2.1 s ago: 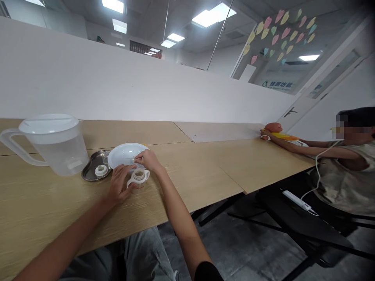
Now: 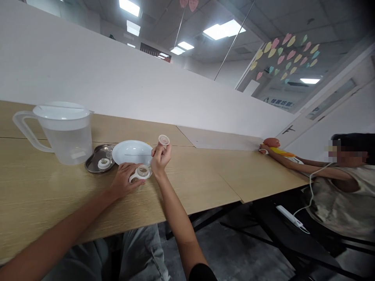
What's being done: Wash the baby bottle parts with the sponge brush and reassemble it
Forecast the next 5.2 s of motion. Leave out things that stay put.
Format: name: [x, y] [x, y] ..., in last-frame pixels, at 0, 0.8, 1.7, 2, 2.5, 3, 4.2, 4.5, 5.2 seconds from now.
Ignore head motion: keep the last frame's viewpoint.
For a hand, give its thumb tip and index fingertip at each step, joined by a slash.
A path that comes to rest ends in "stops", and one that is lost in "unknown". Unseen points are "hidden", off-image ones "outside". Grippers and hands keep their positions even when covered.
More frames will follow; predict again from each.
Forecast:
clear bottle nipple: [163, 141] [144, 161] [144, 168] stops
white screw collar: [104, 163] [104, 163] [104, 163] [104, 163] [104, 158] [103, 145] [139, 157] [141, 158] [140, 152]
left hand: [144, 180]/[143, 166] [143, 178]/[141, 167] [143, 178]/[143, 166] [140, 178]/[140, 161] [106, 161]/[106, 158] [102, 149]/[103, 146] [129, 164]/[132, 161] [130, 165]/[133, 161] [132, 164]/[131, 151]
right hand: [160, 142]/[156, 143] [144, 166]/[143, 164] [146, 164]/[142, 162] [145, 166]/[140, 160] [143, 160]/[139, 155] [145, 151]/[142, 150] [139, 165]/[134, 151] [141, 165]/[135, 151] [138, 158]/[138, 148]

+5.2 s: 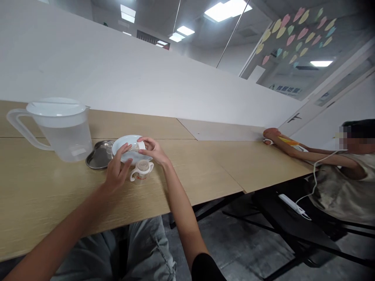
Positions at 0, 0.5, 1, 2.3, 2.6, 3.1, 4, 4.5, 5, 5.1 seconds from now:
white screw collar: [139, 147] [147, 155] [144, 159] stops
left hand: [131, 159]/[130, 146] [145, 171]/[136, 149] [143, 169]/[139, 153] [144, 169]/[140, 159] [144, 170]/[143, 157] [144, 169]/[140, 159] [142, 169]/[139, 159] [143, 169]/[140, 158] stops
right hand: [138, 153]/[138, 143] [146, 159]/[151, 148] [143, 165]/[145, 155] [151, 168]/[147, 166] [144, 172]/[141, 169] [149, 164]/[150, 155] [147, 164]/[143, 156] stops

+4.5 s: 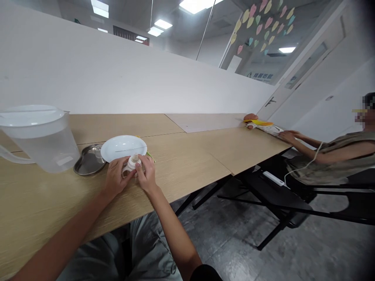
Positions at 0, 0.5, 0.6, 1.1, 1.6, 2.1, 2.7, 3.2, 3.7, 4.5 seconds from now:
right hand: [137, 163]/[133, 157] [134, 164]/[134, 157] [135, 164]/[134, 156] [137, 164]/[133, 157] [131, 166]/[137, 158] [140, 163]/[140, 161] [137, 172]/[134, 173] [139, 176]/[134, 174] [140, 167]/[138, 164] [133, 176]/[129, 172]

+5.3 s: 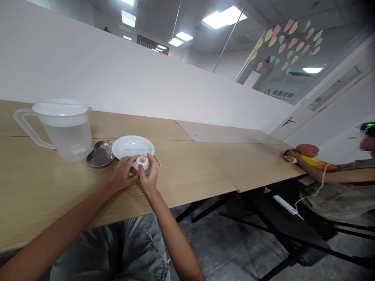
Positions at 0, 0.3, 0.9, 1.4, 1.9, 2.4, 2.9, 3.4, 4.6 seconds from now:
clear bottle cap: hidden hidden hidden hidden hidden hidden [103, 147] [103, 147] [117, 151]
left hand: [139, 171]/[140, 158] [140, 171]/[138, 156] [138, 171]/[137, 156] [138, 170]/[137, 157] [139, 170]/[138, 157] [126, 162]/[123, 147] [112, 154]/[112, 146] [113, 154]/[109, 146] [120, 157]/[110, 150]

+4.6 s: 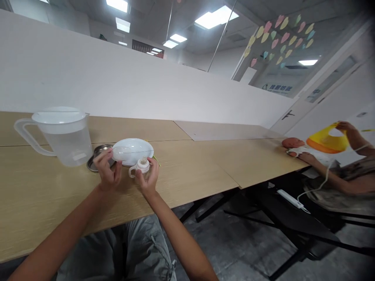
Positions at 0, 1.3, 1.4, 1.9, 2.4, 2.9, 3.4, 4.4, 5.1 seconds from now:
clear bottle cap: [117, 155] [141, 158] [143, 159] [144, 158] [144, 158] [144, 158] [143, 159] stops
left hand: [119, 160]/[109, 154] [138, 171]/[137, 154] [138, 172]/[138, 155] [139, 168]/[138, 155] [137, 165]/[139, 159] [137, 166]/[139, 159] [137, 166]/[139, 160] [145, 174]/[143, 163] [145, 174]/[142, 164]
right hand: [138, 170]/[147, 159] [141, 166]/[146, 157] [141, 167]/[147, 158] [142, 169]/[147, 162] [141, 169]/[147, 162] [140, 169]/[146, 162] [140, 169]/[145, 161] [134, 155]/[136, 160] [135, 155]/[137, 161]

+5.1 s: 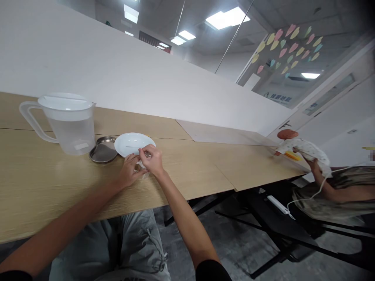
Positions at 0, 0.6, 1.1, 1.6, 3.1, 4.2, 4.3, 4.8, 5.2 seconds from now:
clear bottle cap: [146, 155] [147, 153] [146, 154] [148, 155] [147, 152] [146, 151] [149, 150] [153, 146] [151, 151]
right hand: [140, 149]/[141, 156] [139, 148]/[141, 155] [146, 145]/[137, 151] [137, 157]/[146, 148] [136, 153]/[141, 147] [134, 154]/[140, 146] [136, 151]/[142, 143] [149, 142]/[154, 140] [144, 149]/[146, 145]

